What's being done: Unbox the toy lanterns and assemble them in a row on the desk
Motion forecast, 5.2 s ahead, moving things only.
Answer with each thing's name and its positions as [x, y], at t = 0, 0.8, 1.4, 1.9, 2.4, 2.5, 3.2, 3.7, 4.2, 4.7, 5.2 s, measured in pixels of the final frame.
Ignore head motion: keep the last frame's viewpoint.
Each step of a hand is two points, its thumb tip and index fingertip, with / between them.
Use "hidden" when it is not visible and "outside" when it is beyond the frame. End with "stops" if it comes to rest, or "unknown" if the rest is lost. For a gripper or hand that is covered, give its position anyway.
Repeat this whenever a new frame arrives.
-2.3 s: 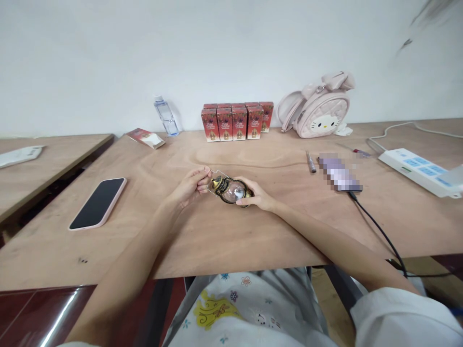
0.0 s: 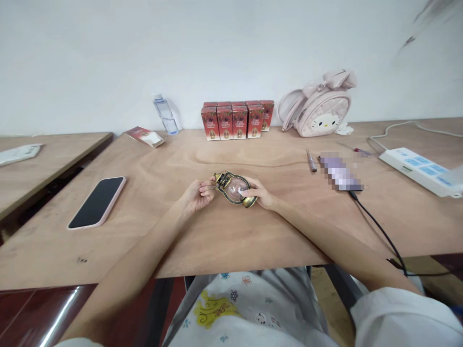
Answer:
bronze toy lantern: [235, 188] [231, 188] [250, 172] stops
red lantern box: [146, 136] [146, 136] [146, 136] [146, 136] [150, 132] [160, 134] [213, 169] [216, 170] [219, 172] [218, 173] [225, 172]
left hand: [212, 186]/[205, 178] [200, 162]/[203, 172] [192, 168]/[191, 160] [161, 154]/[160, 147] [163, 145]/[162, 134] [167, 145]/[161, 130] [208, 188]/[220, 179] [206, 198]/[230, 186] [218, 199]/[232, 192] [218, 193]/[221, 178] [220, 194]/[226, 184]
right hand: [241, 195]/[230, 181] [233, 202]/[228, 182] [241, 185]/[249, 165] [238, 181]/[248, 164] [243, 177]/[253, 161] [246, 178]/[257, 160] [225, 201]/[217, 192] [230, 197]/[228, 194] [234, 193]/[231, 193] [230, 202]/[224, 189] [226, 203]/[227, 190]

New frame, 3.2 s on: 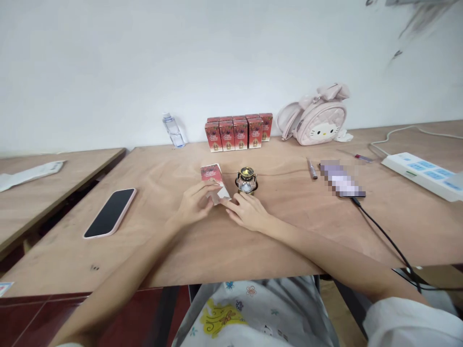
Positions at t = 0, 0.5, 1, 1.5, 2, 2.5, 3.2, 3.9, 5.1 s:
red lantern box: [213, 180] [218, 181] [221, 182] [220, 183] [225, 183] [218, 182] [216, 185] [214, 187] [211, 188]
left hand: [211, 197]/[222, 189] [209, 206]/[232, 195] [220, 208]/[233, 200] [220, 202]/[223, 188] [222, 203]/[227, 193] [224, 201]/[224, 199] [227, 203]/[228, 195] [229, 207]/[232, 193] [225, 204]/[235, 194]
right hand: [228, 210]/[219, 201] [232, 205]/[230, 202] [236, 201]/[233, 201] [232, 210]/[226, 198] [228, 212]/[229, 198] [232, 210]/[226, 199] [240, 202]/[232, 201] [231, 206]/[233, 204] [231, 205]/[237, 202]

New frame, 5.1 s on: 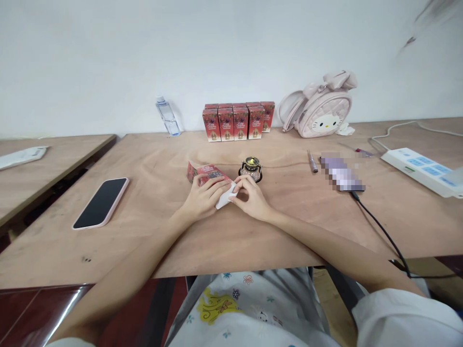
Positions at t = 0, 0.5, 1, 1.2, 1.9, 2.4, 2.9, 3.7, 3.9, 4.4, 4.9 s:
bronze toy lantern: [251, 170] [251, 170] [251, 170] [251, 170] [250, 172] [250, 162] [201, 159] [209, 163] [209, 164] [209, 175] [218, 176]
red lantern box: [211, 178] [219, 179] [228, 165] [223, 171] [217, 182] [217, 183] [218, 197] [219, 190] [219, 190] [221, 188] [222, 186]
left hand: [224, 196]/[234, 186] [228, 204]/[234, 194] [231, 206]/[226, 179] [228, 200]/[212, 180] [227, 197]/[203, 158] [226, 197]/[204, 160] [225, 201]/[206, 163] [226, 198]/[199, 168] [226, 199]/[200, 168] [226, 198]/[199, 163] [226, 201]/[218, 173]
right hand: [230, 197]/[236, 194] [228, 209]/[227, 177] [233, 202]/[226, 194] [232, 206]/[224, 199] [247, 179]/[257, 159] [251, 172]/[253, 143] [218, 147]/[214, 138] [210, 173]/[210, 151] [214, 170]/[214, 156] [215, 169]/[212, 164] [233, 161]/[221, 149]

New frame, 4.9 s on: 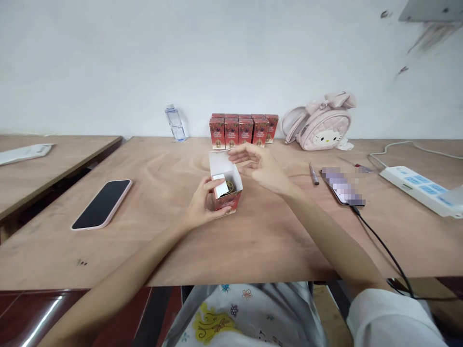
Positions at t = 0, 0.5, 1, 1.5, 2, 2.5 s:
red lantern box: [227, 194] [228, 200] [226, 200] [222, 197] [271, 155] [281, 154]
left hand: [230, 209]/[224, 181] [231, 212]/[225, 184] [230, 209]/[213, 171] [231, 209]/[216, 170] [231, 209]/[228, 180] [224, 193]/[222, 179]
right hand: [240, 170]/[229, 157] [228, 173]/[220, 156] [223, 188]/[206, 179] [221, 203]/[203, 181] [269, 164]/[265, 132] [277, 162]/[295, 138]

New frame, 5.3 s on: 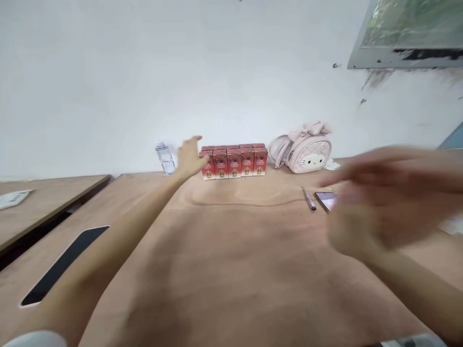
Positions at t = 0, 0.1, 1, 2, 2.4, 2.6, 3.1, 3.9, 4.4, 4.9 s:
red lantern box: [208, 166] [209, 165] [230, 194] [238, 213] [237, 214] [237, 214] [240, 213] [247, 208] [246, 208] [239, 212]
left hand: [205, 152]/[201, 133] [212, 159]/[211, 138] [215, 206]/[206, 198] [223, 226]/[217, 212] [225, 230]/[217, 212] [225, 229]/[217, 212] [222, 225]/[216, 212] [217, 231]/[214, 215] [220, 233]/[228, 230] [219, 223]/[221, 226]

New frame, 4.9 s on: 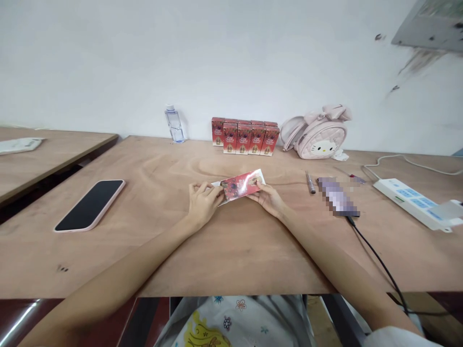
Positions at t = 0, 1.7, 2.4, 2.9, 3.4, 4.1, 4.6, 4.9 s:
red lantern box: [242, 185] [268, 163] [265, 165] [274, 157] [264, 164] [216, 181] [218, 183] [220, 184]
gold toy lantern: hidden [215, 181] [222, 181] [228, 172] [229, 162] stops
left hand: [223, 192]/[224, 195] [197, 177]/[200, 180] [205, 170]/[207, 171] [225, 154]/[226, 155] [229, 149]/[225, 142] [212, 175]/[220, 179] [217, 179]/[223, 181] [218, 179]/[225, 182]
right hand: [257, 182]/[253, 183] [287, 171]/[277, 176] [276, 180]/[277, 173] [277, 176]/[277, 174] [268, 186]/[271, 177] [235, 202]/[239, 188] [234, 203]/[240, 192] [235, 205]/[241, 187]

